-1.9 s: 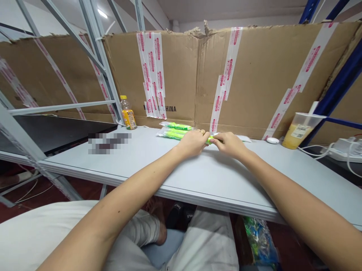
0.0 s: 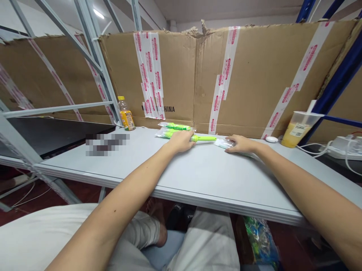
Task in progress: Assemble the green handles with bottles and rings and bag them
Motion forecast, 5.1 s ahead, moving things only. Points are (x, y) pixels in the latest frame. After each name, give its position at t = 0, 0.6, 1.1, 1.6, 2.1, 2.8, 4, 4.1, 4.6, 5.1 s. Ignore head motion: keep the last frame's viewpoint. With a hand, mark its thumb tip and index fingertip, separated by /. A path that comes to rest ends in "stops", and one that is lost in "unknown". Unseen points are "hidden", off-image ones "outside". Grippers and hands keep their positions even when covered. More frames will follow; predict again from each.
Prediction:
green handle with clear bottle: (199, 139) (195, 137) (195, 139) (203, 137) (211, 139) (215, 141) (217, 141) (218, 141) (220, 142) (228, 145)
left hand: (195, 143)/(192, 137) (190, 141)/(189, 134) (190, 143)/(189, 137) (196, 142)/(196, 134) (202, 142)/(203, 136) (206, 143)/(205, 136) (208, 138)/(205, 135) (203, 133)/(203, 133) (210, 136)/(208, 136) (209, 140)/(208, 139)
right hand: (225, 150)/(225, 139) (225, 151)/(219, 136) (222, 151)/(217, 138) (223, 147)/(217, 135) (219, 145)/(222, 140) (218, 146)/(220, 141) (216, 146)/(218, 142) (217, 146)/(218, 141) (215, 146)/(217, 141) (213, 147)/(215, 142)

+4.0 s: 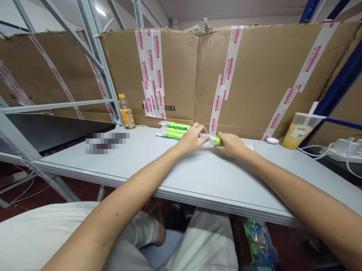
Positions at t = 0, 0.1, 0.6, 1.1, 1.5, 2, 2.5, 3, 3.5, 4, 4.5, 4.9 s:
green handle with clear bottle: (218, 141) (219, 141) (221, 142) (229, 146) (232, 147) (232, 147) (214, 140) (217, 159) (217, 160) (216, 163) (212, 161) (212, 163)
clear plastic bag: (231, 143) (231, 143) (231, 144) (229, 144) (230, 145) (231, 146) (217, 143) (220, 163) (221, 166) (218, 168) (214, 164) (215, 167)
left hand: (209, 138)/(206, 135) (204, 133)/(204, 132) (211, 136)/(209, 136) (210, 140)/(209, 139) (214, 142)/(209, 143) (213, 143)/(208, 143) (214, 131)/(209, 131) (213, 135)/(212, 132) (212, 132)/(212, 135) (212, 134)/(209, 131) (214, 132)/(209, 132) (213, 137)/(214, 135)
right hand: (217, 146)/(218, 142) (217, 146)/(219, 141) (216, 146)/(218, 141) (214, 147)/(216, 142) (212, 148)/(214, 143) (211, 148)/(213, 143) (201, 140)/(210, 133) (212, 131)/(217, 134) (214, 135)/(217, 135) (212, 136)/(215, 137) stops

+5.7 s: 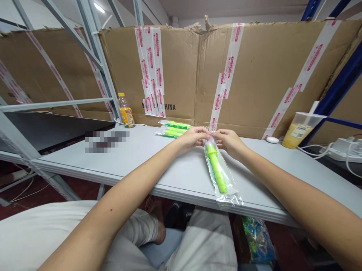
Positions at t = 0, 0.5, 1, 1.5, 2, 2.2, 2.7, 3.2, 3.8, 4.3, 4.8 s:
clear plastic bag: (218, 168) (218, 166) (214, 159) (213, 161) (213, 161) (214, 161) (215, 161) (214, 161) (215, 163) stops
left hand: (211, 138)/(210, 136) (210, 136)/(209, 134) (211, 128)/(207, 127) (211, 131)/(211, 132) (209, 131)/(208, 131) (208, 131)/(206, 130) (208, 129)/(208, 125) (208, 128)/(209, 126) (210, 128)/(211, 125) (211, 129)/(211, 130) (211, 128)/(209, 128)
right hand: (209, 134)/(214, 137) (210, 135)/(214, 137) (213, 132)/(220, 135) (213, 130)/(216, 133) (213, 131)/(215, 134) (213, 131)/(214, 132) (217, 132)/(219, 131) (217, 131)/(224, 132) (217, 129)/(223, 129) (214, 132)/(216, 126) (216, 131)/(219, 127)

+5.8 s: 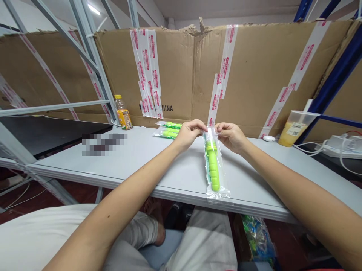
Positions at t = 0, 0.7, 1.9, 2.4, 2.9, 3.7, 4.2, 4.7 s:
green handle with clear bottle: (213, 160) (215, 158) (209, 159) (208, 159) (211, 160) (192, 143) (171, 127) (173, 127)
clear plastic bag: (214, 163) (216, 160) (211, 163) (210, 163) (213, 162) (193, 144) (173, 128) (174, 128)
left hand: (207, 131)/(207, 133) (211, 129)/(204, 133) (207, 128)/(202, 133) (206, 129)/(201, 133) (209, 129)/(201, 135) (182, 128)/(180, 128) (155, 119)/(153, 122) (158, 121)/(154, 124)
right hand: (216, 134)/(221, 132) (215, 129)/(221, 126) (214, 128)/(210, 134) (212, 131)/(208, 136) (213, 131)/(215, 136) (214, 129)/(216, 136) (215, 136)/(218, 139) (216, 139)/(219, 140)

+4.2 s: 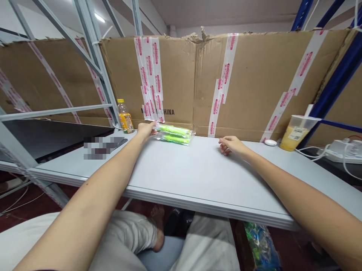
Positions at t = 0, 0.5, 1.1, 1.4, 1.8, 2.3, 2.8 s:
left hand: (157, 123)/(155, 125) (160, 125)/(156, 127) (190, 141)/(186, 146) (197, 154)/(194, 157) stops
right hand: (217, 140)/(220, 143) (218, 143)/(221, 145) (220, 150)/(223, 152) (218, 151)/(222, 154) stops

